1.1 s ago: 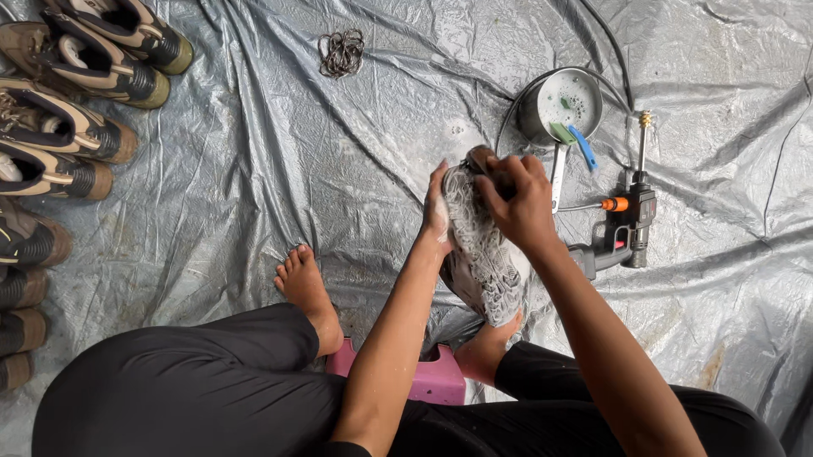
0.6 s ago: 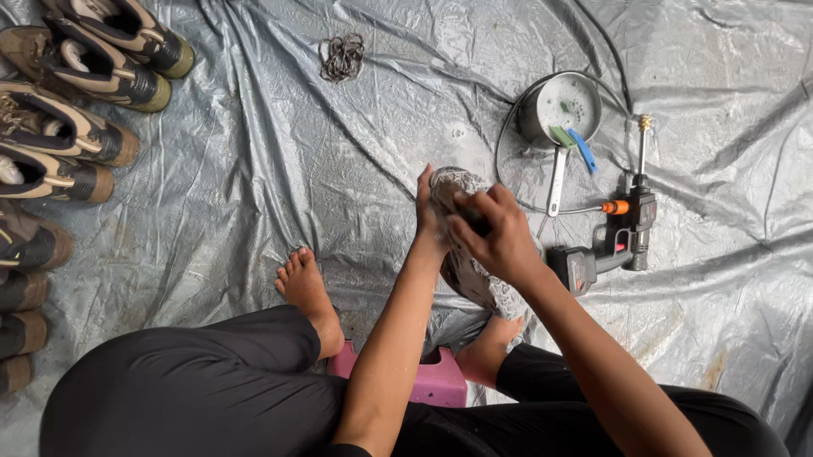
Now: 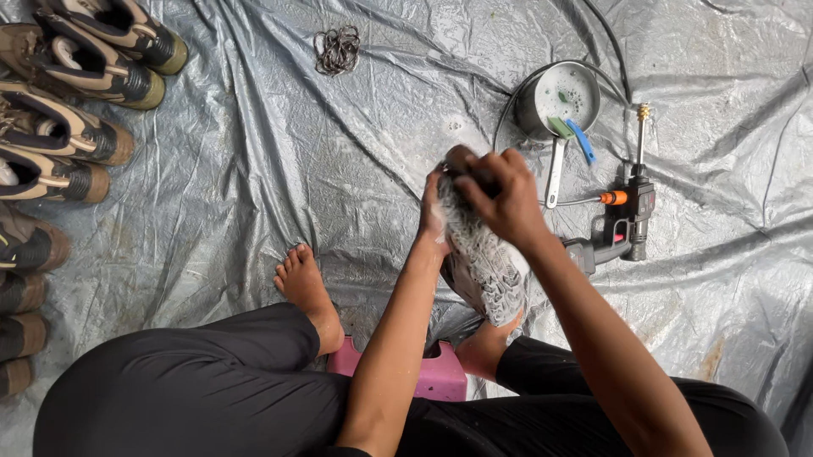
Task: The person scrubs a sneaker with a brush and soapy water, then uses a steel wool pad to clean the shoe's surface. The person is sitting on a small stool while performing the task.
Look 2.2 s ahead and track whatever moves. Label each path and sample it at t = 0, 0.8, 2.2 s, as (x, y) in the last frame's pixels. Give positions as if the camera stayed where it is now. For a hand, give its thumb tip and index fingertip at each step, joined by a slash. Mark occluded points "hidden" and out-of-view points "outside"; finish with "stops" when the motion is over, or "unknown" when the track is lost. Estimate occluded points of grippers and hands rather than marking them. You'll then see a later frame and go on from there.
soapy sneaker: (483, 250) (447, 215) (470, 239)
brown wooden scrub brush: (471, 169) (456, 197) (480, 164)
left hand: (441, 165)/(470, 163) (400, 157)/(409, 151) (426, 159)/(445, 169)
right hand: (461, 182)/(472, 165) (446, 211)/(461, 199) (468, 175)/(483, 162)

